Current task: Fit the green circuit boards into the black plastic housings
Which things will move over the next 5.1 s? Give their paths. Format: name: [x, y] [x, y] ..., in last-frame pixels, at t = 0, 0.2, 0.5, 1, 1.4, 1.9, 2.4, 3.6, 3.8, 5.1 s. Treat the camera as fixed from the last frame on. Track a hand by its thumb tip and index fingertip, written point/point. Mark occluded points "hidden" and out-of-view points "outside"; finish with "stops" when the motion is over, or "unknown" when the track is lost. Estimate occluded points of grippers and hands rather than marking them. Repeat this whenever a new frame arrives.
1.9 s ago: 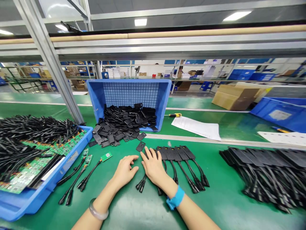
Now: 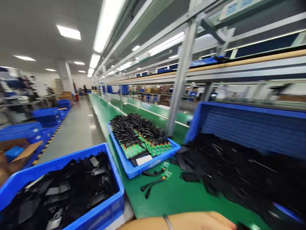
small green circuit board with cables: hidden outside outside outside outside outside outside outside outside [239, 226]
open black plastic housing: hidden outside outside outside outside outside outside outside outside [246, 226]
flat black plastic cover: outside outside outside outside outside outside outside outside outside [273, 228]
left hand: outside outside outside/[263, 228] outside/[266, 229] outside/[257, 227] outside/[257, 229] outside outside outside outside/[244, 218]

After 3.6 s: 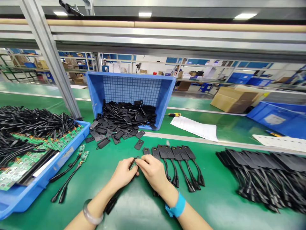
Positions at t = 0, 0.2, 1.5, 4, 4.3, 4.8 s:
small green circuit board with cables: [134, 165] [134, 165] [128, 153] hidden hidden hidden
open black plastic housing: [134, 164] [133, 163] [128, 152] hidden hidden hidden
left hand: [138, 166]/[139, 170] [137, 166]/[139, 170] [134, 159]/[128, 148] unknown
right hand: [138, 162]/[135, 162] [138, 162]/[136, 163] [132, 143]/[139, 138] unknown

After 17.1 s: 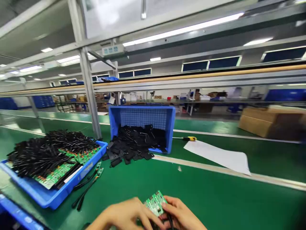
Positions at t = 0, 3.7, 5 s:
strip of green circuit boards with cables: [155, 204] [161, 185] [104, 176]

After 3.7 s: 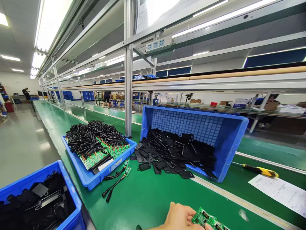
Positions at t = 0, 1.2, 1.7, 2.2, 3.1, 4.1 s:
strip of green circuit boards with cables: [208, 221] [132, 175] stops
strip of green circuit boards with cables: [120, 149] [120, 149] [123, 147] [130, 140] [229, 221] [207, 216]
left hand: outside/[201, 229] [127, 187]/[132, 167] [130, 144]/[129, 141] [126, 135]/[128, 133] [189, 201]/[198, 204] [200, 212]/[196, 210]

